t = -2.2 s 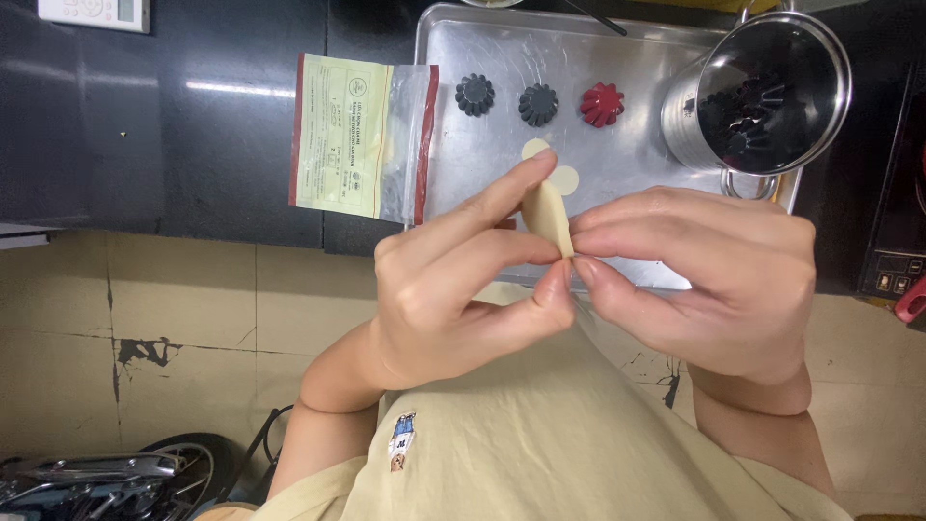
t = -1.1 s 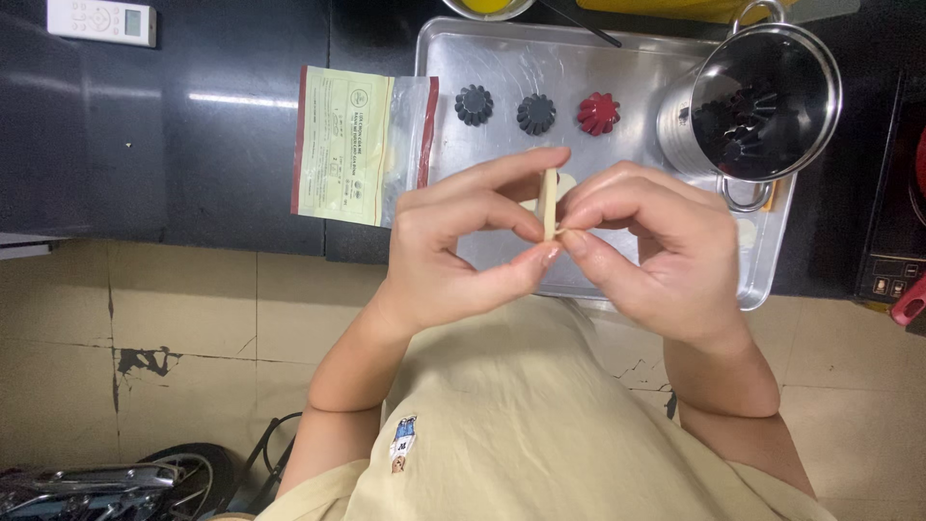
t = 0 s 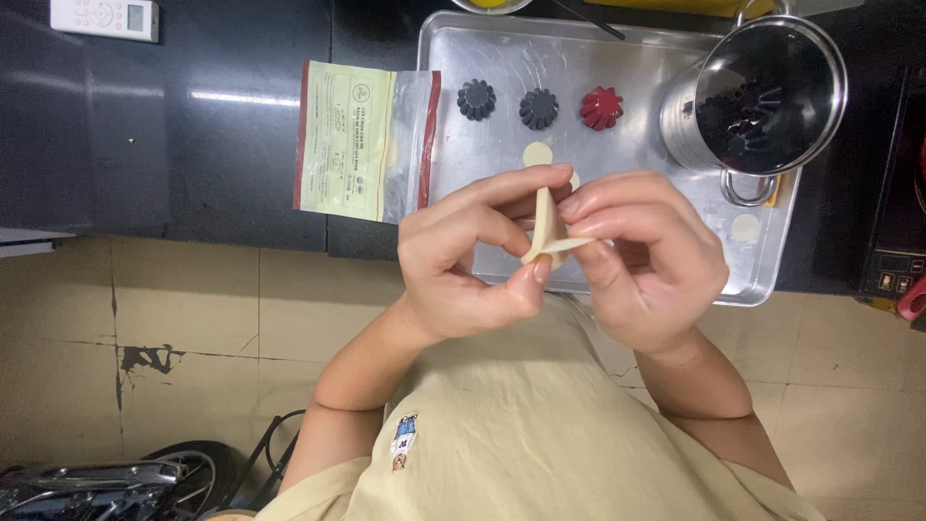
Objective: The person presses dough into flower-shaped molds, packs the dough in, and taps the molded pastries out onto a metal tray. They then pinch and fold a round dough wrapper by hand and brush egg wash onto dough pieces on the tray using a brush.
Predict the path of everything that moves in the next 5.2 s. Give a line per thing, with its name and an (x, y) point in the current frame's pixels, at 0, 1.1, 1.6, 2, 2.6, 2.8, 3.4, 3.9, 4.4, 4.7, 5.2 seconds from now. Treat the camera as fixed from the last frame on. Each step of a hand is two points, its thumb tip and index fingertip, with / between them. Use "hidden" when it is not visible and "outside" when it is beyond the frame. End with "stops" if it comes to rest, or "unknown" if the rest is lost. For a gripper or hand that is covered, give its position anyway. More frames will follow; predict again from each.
stack of round dough wrappers: (543, 224) (465, 179) (534, 200) (549, 210) (543, 217) (545, 224) (544, 230) (530, 202) (517, 189) (488, 200) (379, 160)
round dough wrapper: (569, 242) (589, 167) (552, 217) stops
round dough wrapper: hidden hidden hidden hidden hidden hidden hidden (546, 221) (533, 204) (519, 178) (472, 207)
left hand: (547, 257)/(526, 244) (445, 174)/(449, 159) (528, 233)/(523, 172) (549, 257)/(537, 230) (543, 258)/(539, 236) (541, 264)/(540, 240) (546, 276)/(535, 249) (528, 240)/(522, 226) (529, 212)/(519, 206) (481, 205)/(469, 215) (373, 160)/(367, 149)
right hand: (575, 237)/(584, 219) (602, 168)/(598, 158) (569, 236)/(576, 217) (565, 256)/(576, 227) (564, 248)/(570, 230) (562, 254)/(567, 237) (561, 261)/(569, 243) (549, 242)/(561, 210) (542, 197)/(552, 189) (549, 163)/(538, 164) (475, 199)/(476, 198)

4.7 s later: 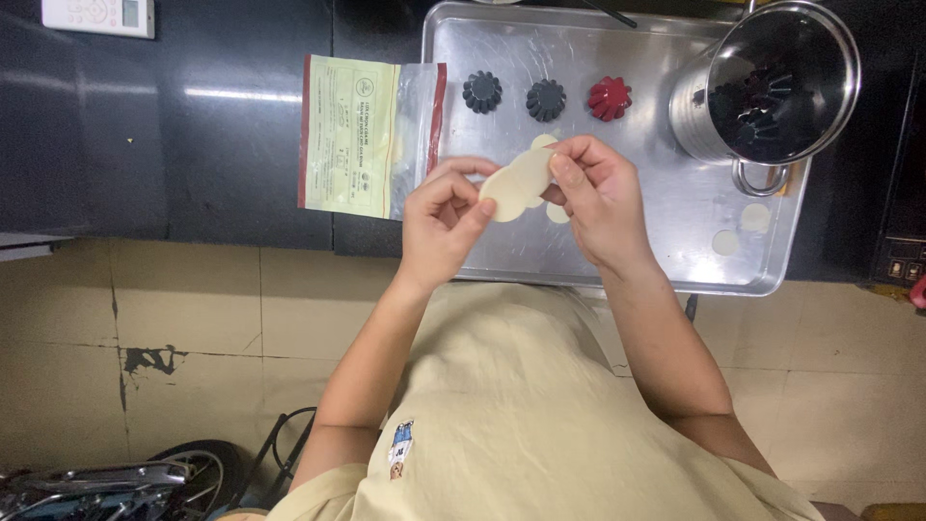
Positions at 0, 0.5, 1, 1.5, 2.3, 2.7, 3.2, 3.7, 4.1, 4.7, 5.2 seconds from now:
stack of round dough wrappers: (502, 195) (384, 155) (362, 146) stops
round dough wrapper: (532, 172) (478, 202) (483, 182) (483, 182) (483, 182) (483, 182) (479, 183) (480, 183) (481, 186) (482, 179) (484, 164)
black-handled pastry brush: (613, 14) (613, 14) (613, 14) (572, 4) (563, 61) (634, 103) (579, 197) (615, 174) (576, 182) (614, 177) (650, 172)
zip bag with yellow-green label: (372, 137) (372, 137) (343, 125) stops
left hand: (492, 201)/(479, 211) (376, 156)/(370, 145) (356, 152)/(349, 138) (371, 177)/(366, 162) (414, 183)/(414, 168) (451, 190)/(449, 183) (464, 181)/(456, 185) (464, 180)/(454, 183) (463, 180)/(454, 184) (475, 188)/(467, 179) (472, 178)/(473, 173)
right hand: (561, 156)/(548, 157) (481, 193)/(481, 192) (578, 8)/outside (594, 9)/(589, 6) (583, 104)/(575, 94) (698, 125)/(696, 123) (595, 206)/(591, 200) (635, 190)/(629, 183) (581, 182)/(583, 181) (617, 181)/(620, 179) (665, 171)/(664, 171)

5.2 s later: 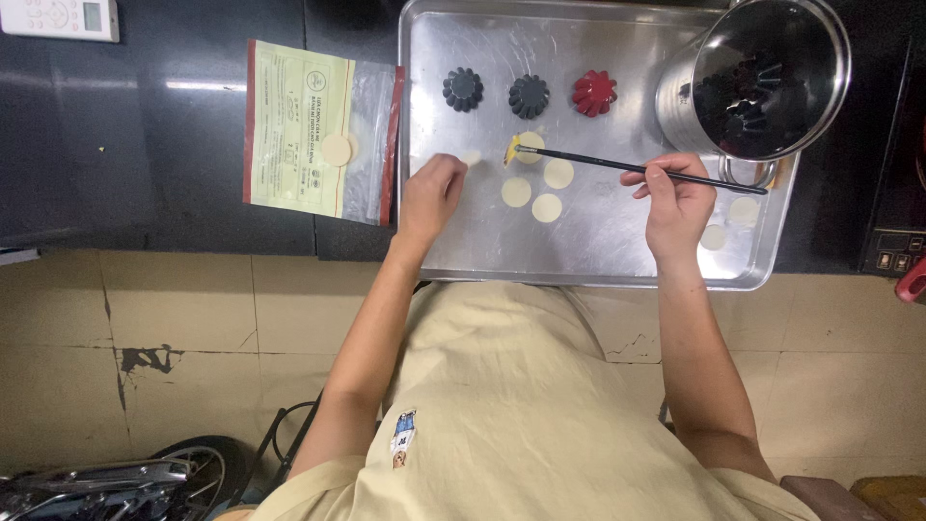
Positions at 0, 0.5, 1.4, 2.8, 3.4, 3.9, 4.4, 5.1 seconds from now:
round dough wrapper: (467, 164) (466, 183) (461, 172) stops
round dough wrapper: (530, 146) (530, 146) (530, 146) (524, 147) (526, 146) (505, 159) stops
black-handled pastry brush: (637, 169) (556, 169) (583, 31) (624, 185) (672, 181) (631, 180) (619, 177) (620, 206)
left hand: (458, 175)/(459, 170) (450, 168)/(440, 172) (450, 176)/(445, 174) (506, 141)/(497, 137) (512, 142)/(511, 137) (479, 150)/(479, 147) (486, 152)/(487, 147) (492, 192)/(483, 192)
right hand: (652, 165)/(653, 166) (562, 165)/(560, 161) (597, 36)/(597, 30) (634, 183)/(630, 182) (688, 183)/(683, 180) (648, 176)/(644, 175) (629, 174)/(624, 173) (636, 202)/(630, 200)

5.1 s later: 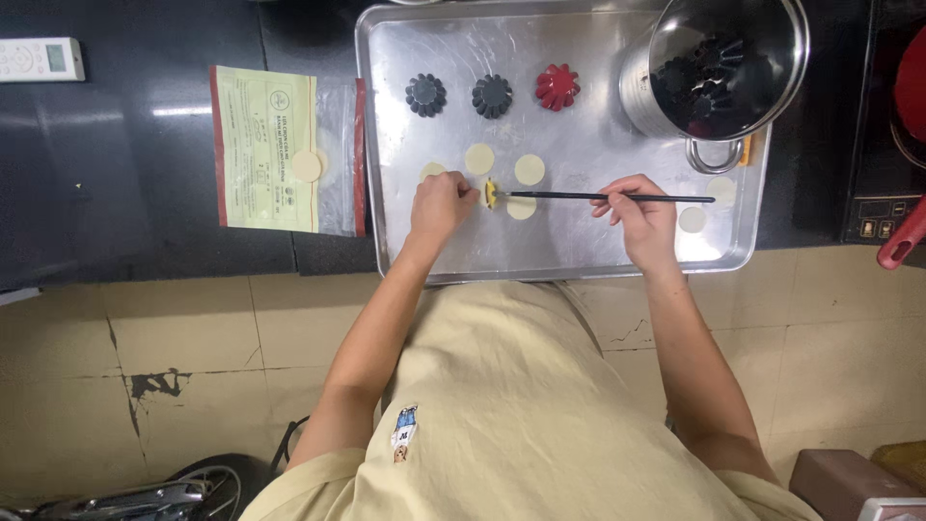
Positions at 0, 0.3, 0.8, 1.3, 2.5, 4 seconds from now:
round dough wrapper: (489, 194) (490, 191) (489, 214) (480, 211) (479, 210) (472, 217)
black-handled pastry brush: (599, 195) (622, 140) (542, 20) outside (569, 222) (574, 215)
left hand: (473, 192)/(464, 193) (482, 195)/(476, 193) (492, 214)/(488, 199) (479, 205)/(474, 202) (464, 208)/(459, 206) (458, 218)/(453, 216)
right hand: (614, 190)/(608, 189) (649, 144)/(646, 139) (571, 4)/(560, 2) outside (583, 226)/(576, 222) (589, 212)/(580, 210)

